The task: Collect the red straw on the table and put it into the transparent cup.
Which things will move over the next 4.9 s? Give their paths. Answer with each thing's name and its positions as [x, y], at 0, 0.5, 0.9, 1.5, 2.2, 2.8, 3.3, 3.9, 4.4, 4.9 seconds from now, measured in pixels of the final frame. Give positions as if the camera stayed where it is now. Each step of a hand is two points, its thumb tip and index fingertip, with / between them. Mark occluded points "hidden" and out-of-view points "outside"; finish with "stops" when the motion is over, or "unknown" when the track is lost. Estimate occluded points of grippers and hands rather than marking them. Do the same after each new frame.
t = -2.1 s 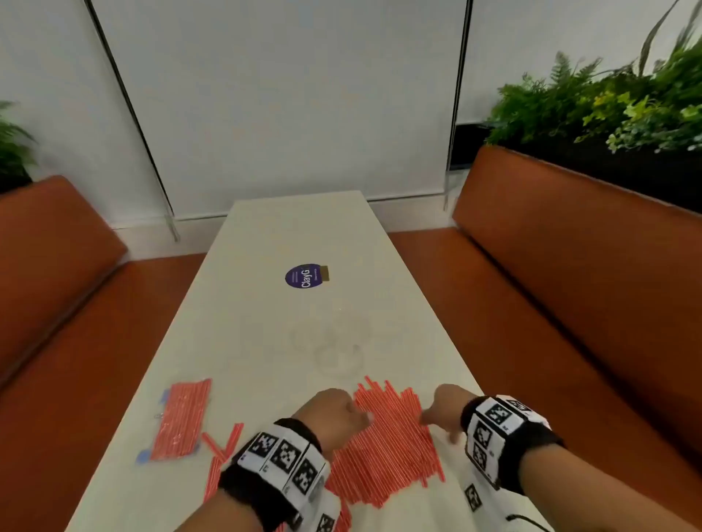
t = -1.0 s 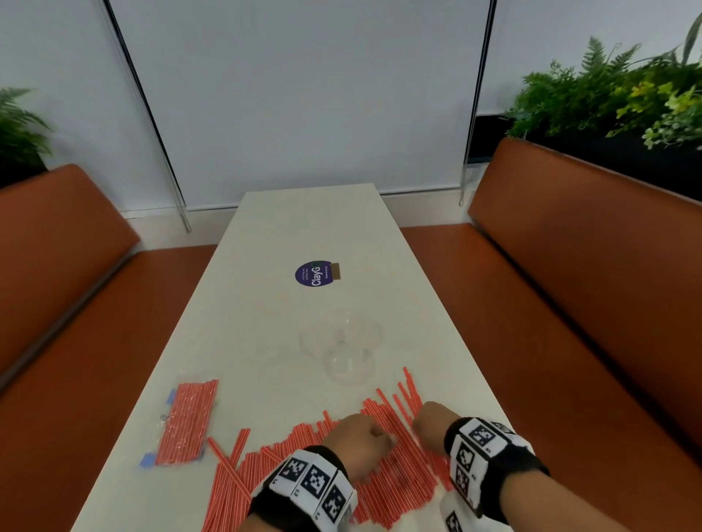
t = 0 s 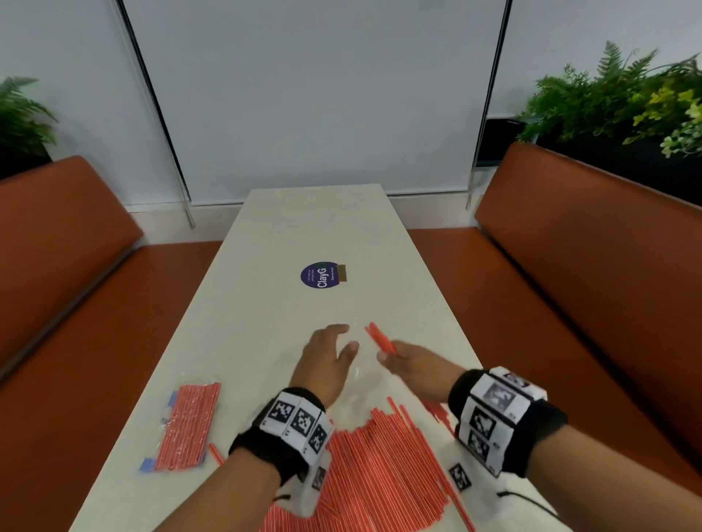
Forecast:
bunch of red straws: [401, 367] [356, 322] [345, 344] [345, 344] [345, 344] [345, 344] [345, 344] [345, 344] hidden hidden
bunch of red straws: hidden hidden hidden [398, 436] [456, 430] [478, 443] [450, 446] [433, 427] [374, 288] [337, 342]
bunch of red straws: hidden hidden hidden hidden hidden hidden hidden [411, 436] [335, 379] [309, 368]
left hand: [355, 338]/[348, 321] [341, 347]/[333, 348] [336, 352]/[324, 335] [379, 462]/[361, 482] [426, 443]/[396, 449] [412, 439]/[393, 407] unknown
right hand: [372, 348]/[372, 356] [341, 313]/[350, 324] [403, 361]/[421, 352] [410, 449]/[423, 462] [453, 436]/[450, 435] [475, 450]/[468, 447] [441, 441]/[448, 453] [424, 429]/[415, 442] [361, 290]/[360, 304] [355, 324]/[355, 311]

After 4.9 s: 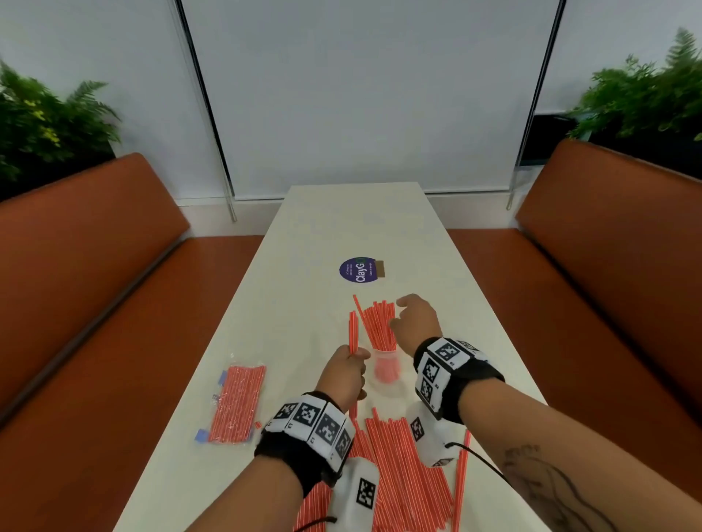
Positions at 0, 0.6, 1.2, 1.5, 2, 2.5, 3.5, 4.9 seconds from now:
bunch of red straws: [353, 356] [367, 304] hidden hidden hidden hidden hidden hidden
bunch of red straws: hidden hidden hidden hidden hidden hidden [456, 522] [449, 451]
left hand: [358, 356]/[371, 356] [368, 302]/[377, 310] [372, 328]/[378, 300] [378, 324]/[386, 294] [364, 316]/[372, 305] [375, 329]/[363, 297] [379, 408]/[372, 423] [422, 459]/[405, 454]
right hand: [398, 317]/[398, 305] [402, 352]/[399, 351] [422, 337]/[422, 304] [411, 323]/[402, 299] [398, 297]/[388, 298] [392, 314]/[388, 286] [458, 483]/[479, 492] [440, 450]/[441, 447]

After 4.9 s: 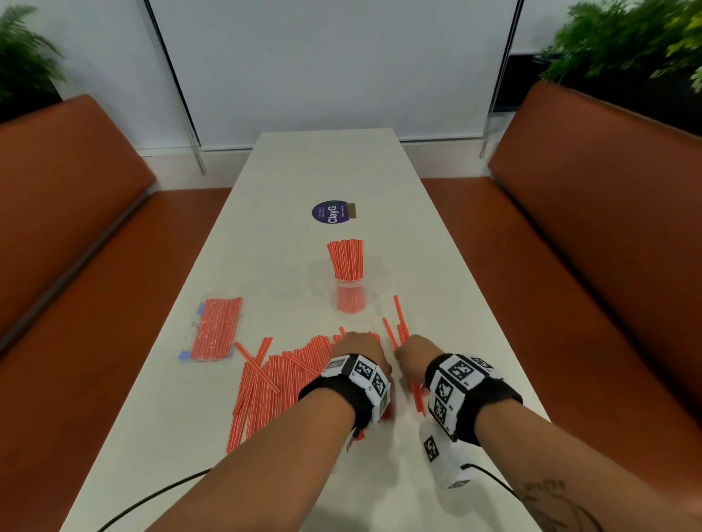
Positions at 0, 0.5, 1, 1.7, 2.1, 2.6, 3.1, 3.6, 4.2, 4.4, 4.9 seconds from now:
bunch of red straws: [407, 353] [417, 332] [423, 311] [345, 250] hidden hidden hidden hidden hidden hidden hidden
bunch of red straws: hidden [396, 344] [382, 321] [324, 314] [321, 251] [358, 225] hidden hidden hidden hidden hidden
left hand: [384, 360]/[370, 359] [392, 369]/[383, 355] [385, 336]/[380, 332] [328, 313]/[335, 314] [324, 246]/[339, 245] [361, 223]/[351, 220] [336, 269]/[323, 250] [330, 263]/[328, 226] [332, 253]/[335, 250] [334, 252]/[336, 228] [329, 241]/[327, 221]
right hand: [399, 352]/[401, 353] [408, 337]/[415, 347] [414, 301]/[414, 312] [345, 248]/[353, 252] [351, 279]/[344, 273] [352, 241]/[355, 249] [366, 254]/[368, 249] [354, 257]/[358, 220] [353, 252]/[359, 231] [343, 258]/[346, 231] [356, 254]/[357, 223]

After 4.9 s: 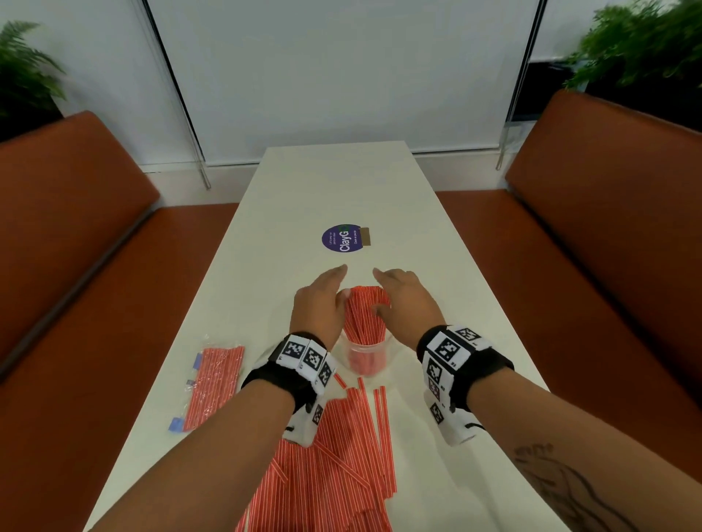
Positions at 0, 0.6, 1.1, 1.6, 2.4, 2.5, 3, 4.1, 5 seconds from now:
single red straw: [340, 381] [324, 363] [320, 383] [316, 404] [346, 331] [370, 314] [382, 312] hidden hidden
left hand: [345, 287]/[342, 262] [319, 364]/[331, 353] [321, 380]/[325, 376] [314, 390]/[327, 380] [330, 327]/[332, 331] [359, 313]/[354, 313] [342, 340]/[345, 321] [333, 451]/[312, 456] [333, 442]/[300, 408]
right hand: [375, 302]/[376, 264] [366, 355]/[364, 360] [383, 412]/[363, 392] [388, 414]/[370, 395] [356, 341]/[356, 313] [353, 317]/[354, 305] [381, 301]/[390, 320] [358, 442]/[380, 448] [393, 449]/[402, 451]

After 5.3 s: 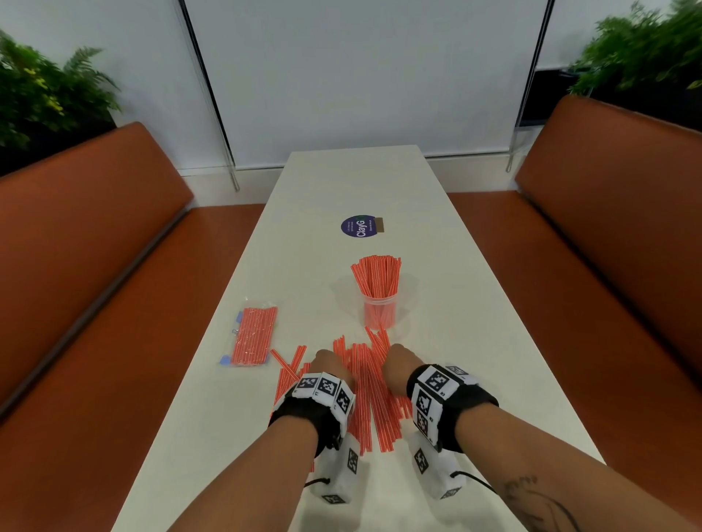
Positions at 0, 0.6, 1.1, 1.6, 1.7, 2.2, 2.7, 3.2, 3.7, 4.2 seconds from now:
bunch of red straws: [388, 364] [378, 338] [390, 234] hidden hidden hidden hidden hidden hidden hidden
bunch of red straws: [339, 353] [335, 331] [344, 303] [346, 254] [348, 230] [381, 270] hidden hidden hidden hidden
left hand: [355, 377]/[342, 382] [341, 345]/[345, 345] [347, 305]/[359, 314] [347, 254]/[361, 262] [349, 231]/[366, 237] [390, 281]/[373, 248] [383, 284]/[382, 257] [362, 269]/[367, 258] [380, 274]/[352, 253] [368, 273]/[366, 257]
right hand: [393, 373]/[395, 388] [377, 344]/[379, 361] [379, 232]/[384, 242] [401, 258]/[403, 246] [410, 264]/[412, 250] [423, 282]/[427, 268] [385, 287]/[391, 253] [393, 278]/[393, 256] [390, 272]/[409, 240] [390, 270]/[381, 254]

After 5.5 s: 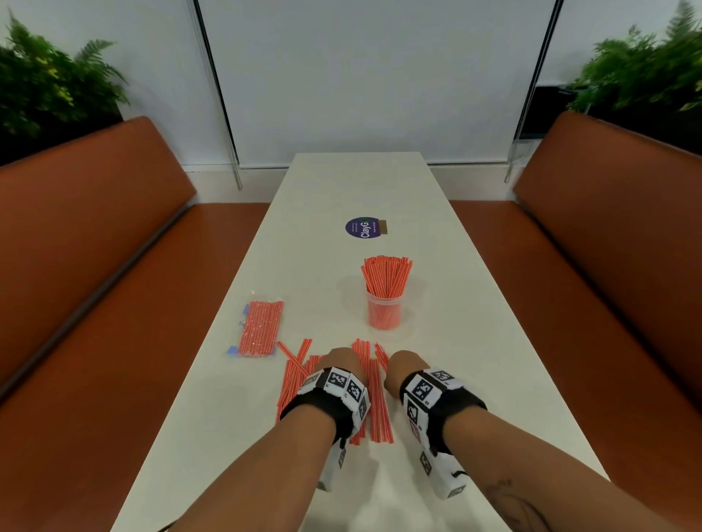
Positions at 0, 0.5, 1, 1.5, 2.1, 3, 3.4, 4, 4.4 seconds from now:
bunch of red straws: [383, 364] [378, 365] [381, 349] [395, 232] hidden hidden hidden hidden hidden
bunch of red straws: hidden hidden [342, 322] [346, 284] [350, 268] hidden hidden hidden hidden
left hand: [352, 373]/[349, 376] [358, 372]/[350, 371] [344, 338]/[338, 338] [347, 286]/[360, 299] [352, 275]/[365, 284] [391, 277]/[376, 250] [396, 285]/[385, 249] [385, 276]/[367, 252] [380, 281]/[371, 255]
right hand: [393, 373]/[394, 374] [388, 380]/[389, 378] [376, 362]/[382, 369] [395, 235]/[389, 248] [383, 271]/[385, 249] [403, 278]/[402, 277] [399, 286]/[394, 249] [403, 280]/[418, 249] [402, 276]/[398, 267]

